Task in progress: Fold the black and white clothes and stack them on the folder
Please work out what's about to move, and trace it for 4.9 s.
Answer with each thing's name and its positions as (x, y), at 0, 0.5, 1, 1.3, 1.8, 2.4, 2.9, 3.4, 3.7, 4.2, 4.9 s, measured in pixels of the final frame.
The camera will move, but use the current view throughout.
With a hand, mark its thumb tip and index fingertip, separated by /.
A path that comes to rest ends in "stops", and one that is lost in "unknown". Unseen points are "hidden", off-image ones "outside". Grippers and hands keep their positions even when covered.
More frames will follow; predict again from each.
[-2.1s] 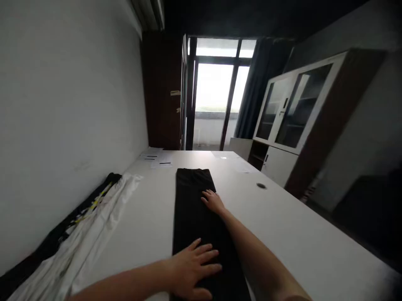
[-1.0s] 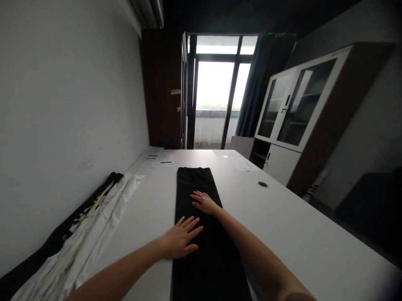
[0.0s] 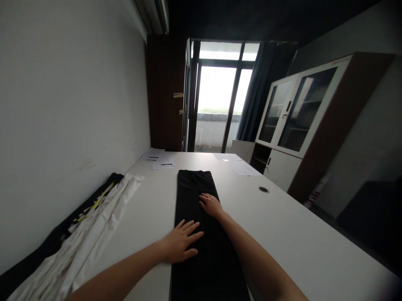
right hand: (200, 202)/(199, 196) (200, 202)/(199, 196) (200, 202)/(199, 196) (200, 202)/(199, 196) (200, 202)/(199, 196) (208, 198)/(209, 191) (206, 199)/(206, 194) (206, 199)/(206, 194) (207, 199)/(206, 194) (208, 202)/(206, 197) (235, 262)/(221, 237)

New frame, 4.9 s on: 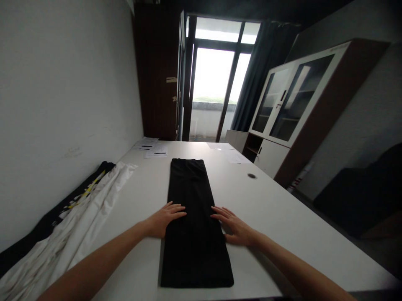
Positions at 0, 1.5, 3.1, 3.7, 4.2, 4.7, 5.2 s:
plain black garment: (192, 206) (192, 196) (191, 184) (191, 185) stops
left hand: (174, 236)/(188, 215) (177, 215)/(182, 219) (175, 159)/(181, 163) (180, 163)/(182, 165) (178, 162)/(179, 163) (183, 168)/(181, 161) (184, 172)/(181, 168)
right hand: (221, 237)/(210, 217) (216, 219)/(206, 222) (199, 163)/(199, 166) (200, 165)/(200, 168) (199, 163)/(198, 167) (199, 164)/(199, 162) (190, 173)/(191, 169)

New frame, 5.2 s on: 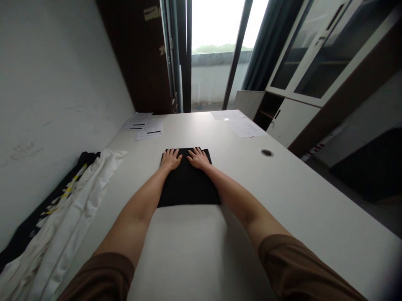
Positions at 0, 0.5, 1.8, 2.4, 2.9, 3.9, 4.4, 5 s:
left hand: (181, 155)/(177, 150) (179, 156)/(176, 151) (181, 171)/(179, 161) (168, 169)/(166, 163) (187, 197)/(192, 184) (217, 203)/(219, 196) (216, 225)/(220, 206) (213, 252)/(219, 221)
right hand: (187, 157)/(189, 150) (190, 154)/(192, 148) (185, 159)/(187, 153) (191, 158)/(195, 153) (190, 162)/(191, 154) (201, 163)/(199, 157) (184, 183)/(178, 173) (195, 166)/(193, 158)

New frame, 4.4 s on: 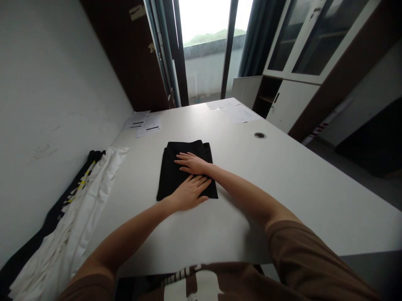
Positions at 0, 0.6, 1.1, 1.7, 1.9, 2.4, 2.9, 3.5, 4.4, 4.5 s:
left hand: (208, 198)/(211, 183) (205, 219)/(211, 195) (182, 194)/(183, 178) (180, 218)/(180, 193) (174, 214)/(177, 191) (208, 206)/(214, 184) (199, 201)/(206, 181) (197, 201)/(203, 184) (208, 215)/(219, 199) (198, 190)/(206, 181)
right hand: (181, 168)/(175, 161) (191, 154)/(189, 148) (173, 167)/(167, 161) (167, 153)/(166, 147) (172, 156)/(169, 149) (195, 154)/(192, 147) (187, 164)/(182, 155) (178, 166)/(174, 158) (205, 152)/(205, 146) (209, 150)/(209, 146)

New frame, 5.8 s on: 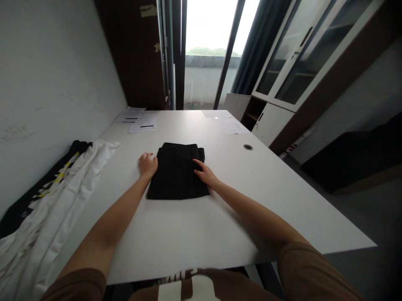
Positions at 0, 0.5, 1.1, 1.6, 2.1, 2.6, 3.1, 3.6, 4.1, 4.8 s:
plain black garment: (178, 171) (184, 168) (189, 167) (230, 152) (246, 150) (251, 151) stops
white T-shirt: (78, 189) (78, 189) (78, 189) (78, 189) (78, 189) (78, 189) (78, 189) (63, 216) (160, 183) (169, 188)
left hand: (154, 158)/(153, 154) (157, 158)/(156, 155) (159, 159)/(158, 156) (162, 161)/(161, 157) (162, 161)/(161, 158) (165, 165)/(165, 161) (129, 174)/(130, 168) (117, 173)/(117, 168) (192, 181)/(191, 170) (157, 176)/(158, 173)
right hand: (196, 171)/(193, 159) (203, 163)/(196, 158) (205, 159)/(199, 152) (244, 146)/(239, 140) (250, 145)/(250, 140) (236, 160)/(232, 153) (230, 160)/(229, 156) (198, 160)/(196, 159) (198, 155)/(196, 153) (194, 158)/(192, 154)

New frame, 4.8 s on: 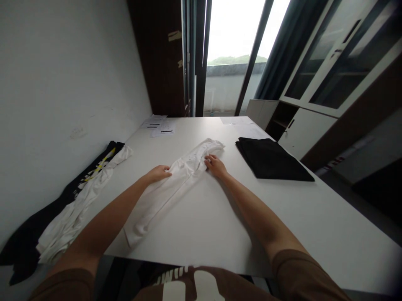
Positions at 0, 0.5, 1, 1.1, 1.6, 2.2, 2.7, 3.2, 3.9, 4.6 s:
white T-shirt: (178, 181) (191, 191) (197, 202) (197, 202) (195, 201) (187, 176) (188, 179) (188, 192) (184, 181) (180, 178)
left hand: (171, 174)/(173, 173) (208, 198)/(214, 190) (191, 174)/(195, 174) (189, 171)/(191, 169) (187, 164)/(186, 166) (162, 163)/(162, 158) (183, 182)/(191, 177) (191, 197)/(192, 198) (179, 176)/(170, 184) (176, 179)/(173, 182)
right hand: (206, 161)/(206, 158) (210, 159)/(207, 160) (197, 164)/(200, 159) (197, 165)/(198, 158) (206, 158)/(204, 153) (224, 154)/(223, 152) (201, 164)/(198, 162) (195, 172)/(190, 171) (209, 160)/(213, 153) (204, 163)/(206, 161)

